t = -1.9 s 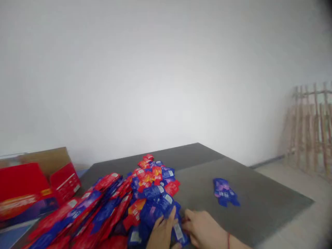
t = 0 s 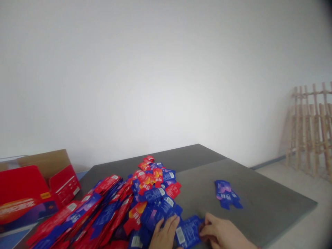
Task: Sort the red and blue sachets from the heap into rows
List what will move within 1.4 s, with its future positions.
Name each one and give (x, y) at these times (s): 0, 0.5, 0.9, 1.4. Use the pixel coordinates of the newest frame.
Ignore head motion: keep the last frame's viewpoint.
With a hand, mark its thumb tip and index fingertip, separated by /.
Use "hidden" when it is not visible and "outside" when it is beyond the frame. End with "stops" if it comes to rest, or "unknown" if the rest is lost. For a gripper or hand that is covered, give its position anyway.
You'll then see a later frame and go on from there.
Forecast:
brown cloth: (205, 235) (188, 238) (177, 239) (203, 229)
left hand: outside/(181, 219) outside/(180, 218) (175, 240)/(179, 216) (176, 240)/(180, 219)
right hand: (214, 238)/(204, 243) outside (180, 238)/(177, 240) (205, 226)/(201, 231)

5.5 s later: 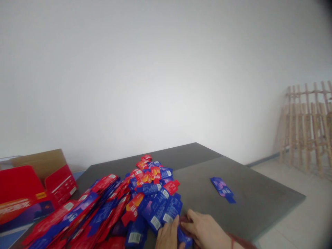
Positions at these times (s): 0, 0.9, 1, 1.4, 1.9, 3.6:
brown cloth: (188, 225) (201, 239) (209, 235) (183, 234) (194, 231) (208, 219)
flat blue sachet: (185, 235) (191, 228) (191, 225) (191, 219) (187, 224) (195, 219)
right hand: (187, 234)/(185, 233) outside (211, 239)/(201, 245) (186, 244)/outside (197, 233)/(189, 235) (212, 224)/(200, 221)

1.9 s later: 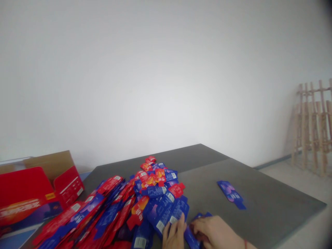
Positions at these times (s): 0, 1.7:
brown cloth: (202, 238) (217, 226)
flat blue sachet: (195, 230) (202, 225)
left hand: outside/(184, 215) (197, 237)/(195, 209)
right hand: (206, 241)/(197, 242) (221, 232)/(208, 227)

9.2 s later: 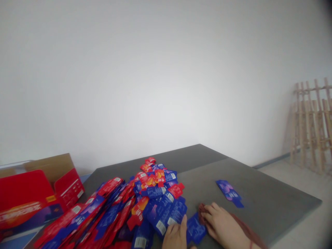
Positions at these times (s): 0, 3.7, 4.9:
brown cloth: (228, 223) hidden (215, 237)
flat blue sachet: (196, 228) (200, 228) (180, 204)
flat blue sachet: (230, 193) hidden (194, 228)
left hand: (192, 246)/(186, 217) (192, 242)/(189, 229) (192, 222)/(196, 215)

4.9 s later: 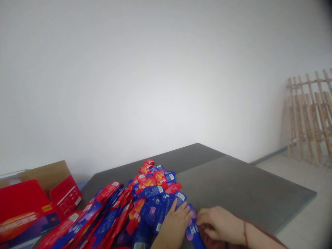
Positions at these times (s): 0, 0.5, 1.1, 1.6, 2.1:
brown cloth: (214, 237) (226, 235) (224, 245) (226, 241) (224, 235)
flat blue sachet: (193, 229) (193, 229) (191, 232) (194, 225) (190, 237)
left hand: (191, 224)/(195, 216) (193, 243)/(190, 231) outside/(184, 225) outside/(181, 220) outside/(182, 221)
right hand: (209, 231)/(201, 232) (206, 212)/(200, 211) (202, 229)/(198, 230) outside (189, 220)/(187, 225)

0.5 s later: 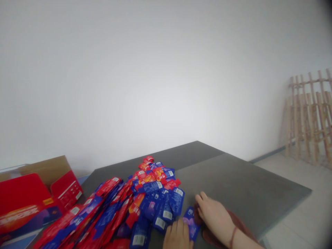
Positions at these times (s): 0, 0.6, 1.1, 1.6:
brown cloth: (223, 228) (220, 237) (223, 234) (221, 228)
flat blue sachet: (191, 223) (189, 225) (192, 218) (188, 230)
left hand: (190, 236)/(188, 224) (181, 246)/(183, 218) (184, 246)/(180, 214) (180, 247)/(181, 215)
right hand: (204, 207)/(199, 205) (200, 222)/(196, 223) (185, 242)/(183, 244) (187, 214)/(185, 219)

